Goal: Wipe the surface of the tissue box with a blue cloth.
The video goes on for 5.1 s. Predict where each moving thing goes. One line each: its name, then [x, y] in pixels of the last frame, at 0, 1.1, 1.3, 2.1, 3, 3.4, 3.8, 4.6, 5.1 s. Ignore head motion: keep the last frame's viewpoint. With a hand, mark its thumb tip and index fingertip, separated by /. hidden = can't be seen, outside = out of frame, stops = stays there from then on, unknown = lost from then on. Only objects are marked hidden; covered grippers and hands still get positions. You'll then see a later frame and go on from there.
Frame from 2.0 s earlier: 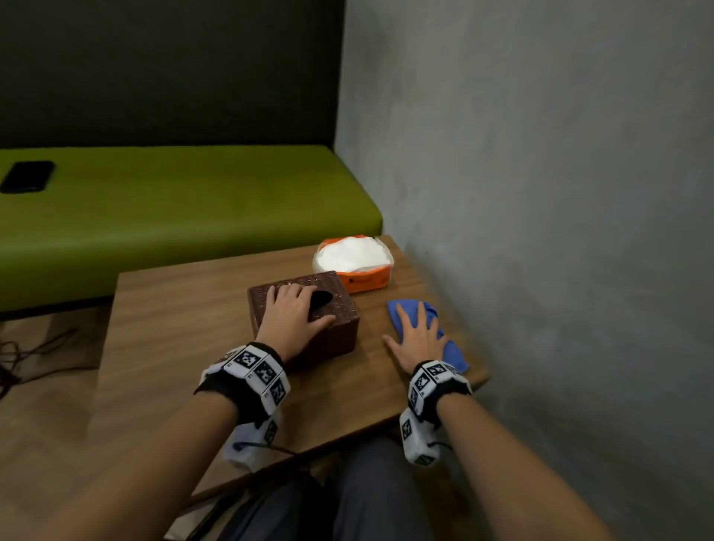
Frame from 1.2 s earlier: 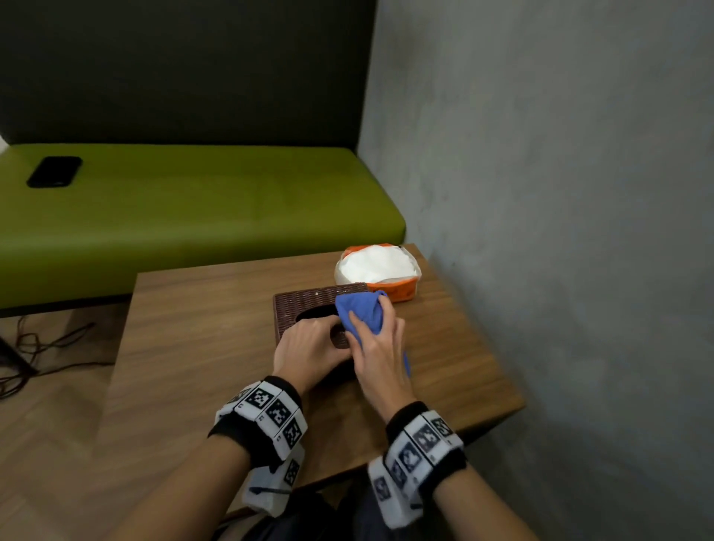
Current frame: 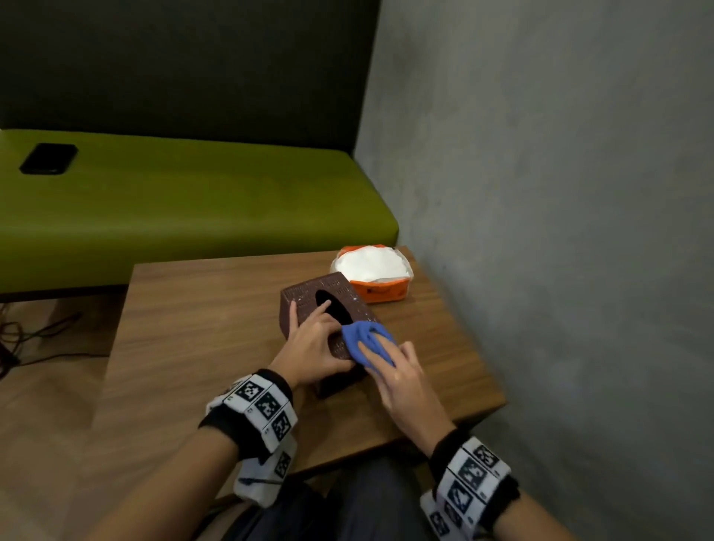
brown woven tissue box: [329, 325] [339, 339] [336, 333] [338, 338] [339, 336] [342, 337] [348, 336] [335, 333] [338, 336]
blue cloth: [367, 340] [377, 315] [363, 338] [371, 342] [369, 331] [361, 331] [354, 346] [383, 326] [387, 342]
left hand: [360, 362]/[350, 330] [335, 373]/[341, 326] [352, 369]/[356, 324] [345, 371]/[348, 330] [346, 369]/[350, 328] [350, 367]/[353, 330] [351, 367]/[353, 336] [377, 368]/[374, 343] [371, 376]/[366, 346]
right hand: [375, 366]/[363, 344] [377, 332]/[372, 309] [358, 361]/[350, 332] [375, 360]/[362, 344] [374, 346]/[362, 329] [366, 354]/[353, 333] [357, 372]/[344, 351] [387, 350]/[377, 332] [398, 363]/[382, 346]

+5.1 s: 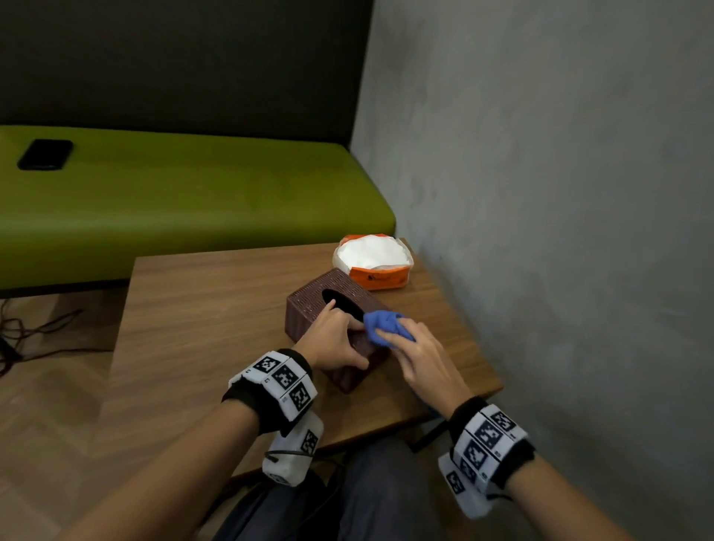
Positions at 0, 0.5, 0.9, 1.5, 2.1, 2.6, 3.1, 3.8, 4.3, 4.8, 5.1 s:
brown woven tissue box: [338, 322] [349, 333] [337, 328] [385, 314] [381, 313] [374, 320] [364, 303] [365, 314] [377, 316] [375, 318] [366, 311]
blue cloth: [385, 327] [389, 322] [379, 331] [373, 283] [420, 258] [430, 309] [418, 300] [417, 302] [420, 290] [423, 306] [413, 322]
left hand: [370, 360]/[365, 333] [363, 371]/[372, 335] [360, 367]/[348, 327] [375, 334]/[381, 303] [379, 324]/[378, 287] [378, 323]/[376, 293] [403, 282]/[387, 274] [392, 311]/[387, 316] [393, 311]/[389, 309] [383, 313]/[376, 309] [391, 292]/[371, 297]
right hand: [396, 348]/[381, 332] [395, 340]/[380, 322] [379, 340]/[364, 326] [381, 309]/[370, 284] [412, 280]/[405, 259] [411, 262]/[402, 258] [415, 279]/[408, 262] [408, 293]/[402, 273] [413, 269]/[425, 243] [420, 278]/[408, 250] [416, 305]/[417, 275]

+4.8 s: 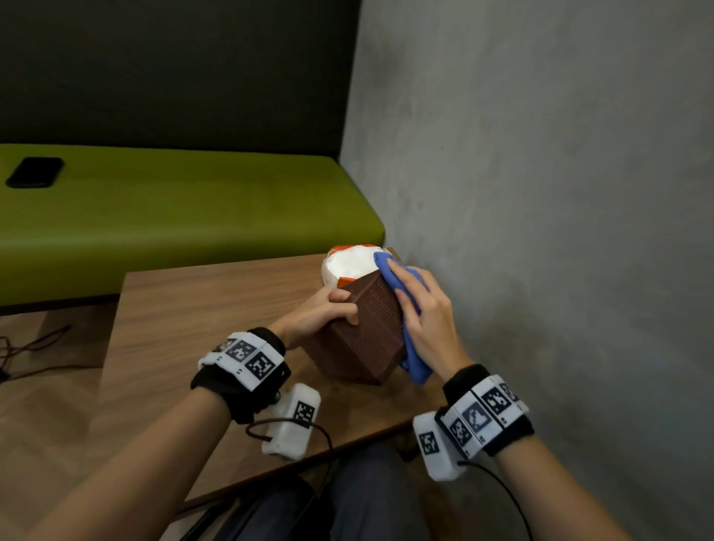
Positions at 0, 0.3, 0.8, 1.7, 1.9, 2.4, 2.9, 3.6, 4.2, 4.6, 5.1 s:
brown woven tissue box: [359, 328] [352, 321] [347, 320] [356, 325] [353, 329] [347, 325] [331, 314] [347, 305] [343, 305] [355, 323] [369, 321]
blue cloth: [406, 315] [397, 330] [392, 329] [371, 316] [381, 269] [357, 299] [368, 350] [403, 285] [391, 350] [395, 350] [416, 313]
left hand: [366, 323]/[361, 318] [375, 301]/[356, 307] [378, 276]/[339, 298] [375, 322]/[366, 311] [369, 330]/[365, 313] [350, 313]/[358, 295] [373, 269]/[361, 300] [387, 314]/[368, 311] [369, 298]/[344, 299] [398, 316]/[346, 328] [393, 336]/[350, 327]
right hand: [402, 288]/[391, 261] [400, 314]/[399, 285] [386, 287]/[377, 258] [380, 333]/[364, 295] [396, 299]/[381, 261] [375, 325]/[352, 288] [372, 314]/[365, 283] [395, 290]/[382, 258] [399, 304]/[391, 283] [403, 314]/[397, 290] [425, 292]/[415, 267]

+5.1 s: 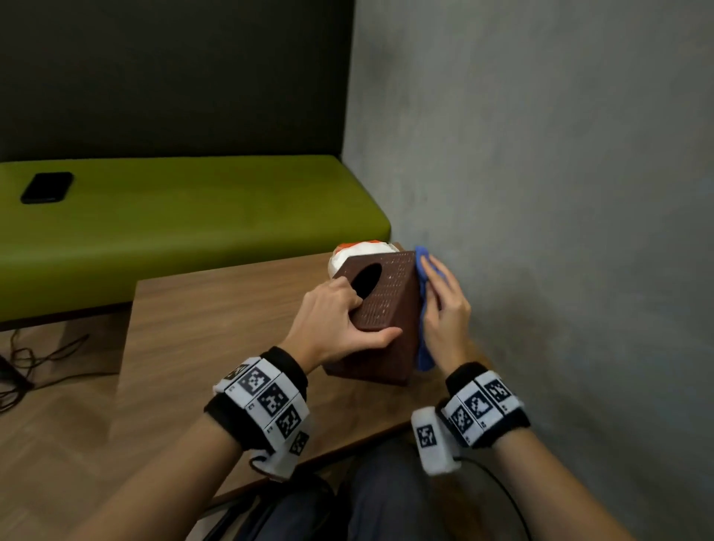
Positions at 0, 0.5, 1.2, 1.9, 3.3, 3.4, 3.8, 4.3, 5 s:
brown woven tissue box: [376, 317] [363, 317] [360, 348] [341, 333] [349, 332] [346, 331] [341, 339] [336, 337] [356, 327]
blue cloth: [424, 307] [423, 335] [419, 340] [390, 313] [395, 339] [388, 325] [395, 337] [389, 327] [345, 367]
flat dark brown box lid: hidden hidden [384, 359] [352, 332] [351, 326] [348, 326] [343, 333] [335, 328] [358, 316]
left hand: [401, 331]/[358, 324] [399, 353]/[347, 337] [337, 281]/[350, 316] [340, 302]/[323, 278] [330, 310]/[319, 273] [333, 311]/[320, 274] [315, 327]/[304, 299] [352, 374]/[281, 294] [344, 363]/[305, 296]
right hand: [432, 286]/[421, 261] [433, 315]/[400, 291] [433, 310]/[415, 283] [382, 308]/[368, 276] [377, 336]/[355, 304] [396, 317]/[379, 289] [372, 326]/[359, 303] [365, 312]/[356, 289] [353, 373]/[327, 346]

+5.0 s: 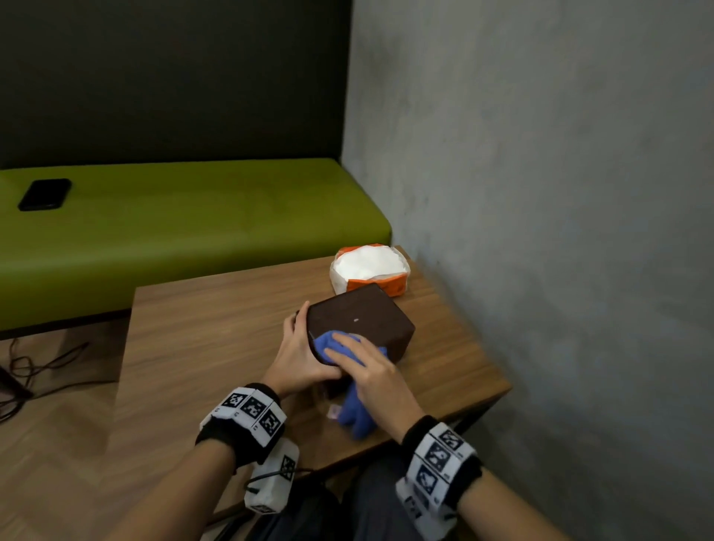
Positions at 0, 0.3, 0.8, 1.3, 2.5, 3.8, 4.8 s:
brown woven tissue box: [358, 332] [357, 328] [356, 325] [343, 337] [360, 340] [346, 340] [333, 305]
blue cloth: [348, 374] [389, 331] [351, 361] [389, 345] [420, 330] [412, 312] [366, 345]
left hand: [346, 370]/[306, 302] [351, 368]/[309, 300] [344, 363]/[305, 298] [364, 375]/[352, 290] [375, 326]/[348, 272] [342, 329]/[315, 293] [324, 296]/[278, 279]
right hand: [356, 381]/[329, 352] [364, 348]/[342, 322] [373, 369]/[337, 339] [400, 357]/[375, 322] [432, 299]/[415, 273] [377, 317]/[355, 281] [372, 361]/[344, 321]

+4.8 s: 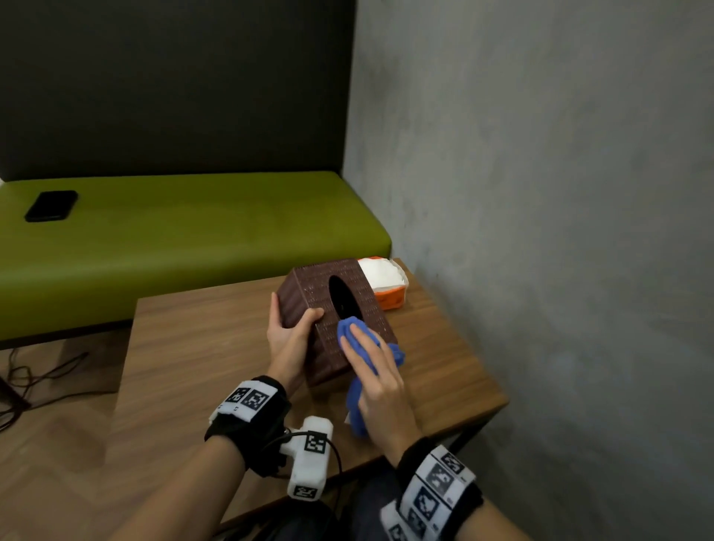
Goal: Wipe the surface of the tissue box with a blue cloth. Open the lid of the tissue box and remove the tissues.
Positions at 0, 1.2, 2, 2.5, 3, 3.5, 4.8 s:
brown woven tissue box: [334, 318] [330, 323] [349, 355] [388, 338] [385, 351] [358, 328] [335, 359]
blue cloth: [365, 363] [406, 344] stops
flat dark brown box lid: hidden hidden hidden [294, 320] [262, 338] [235, 343] [235, 343]
left hand: [324, 309]/[279, 292] [360, 335]/[280, 286] [344, 301]/[344, 279] [277, 280]/[292, 271] [234, 354]/[220, 348] [309, 310]/[310, 311] [290, 340]/[281, 328]
right hand: [371, 375]/[344, 334] [323, 312]/[359, 269] [362, 314]/[359, 285] [406, 303]/[407, 285] [396, 358]/[411, 294] [373, 329]/[399, 287] [378, 336]/[385, 358]

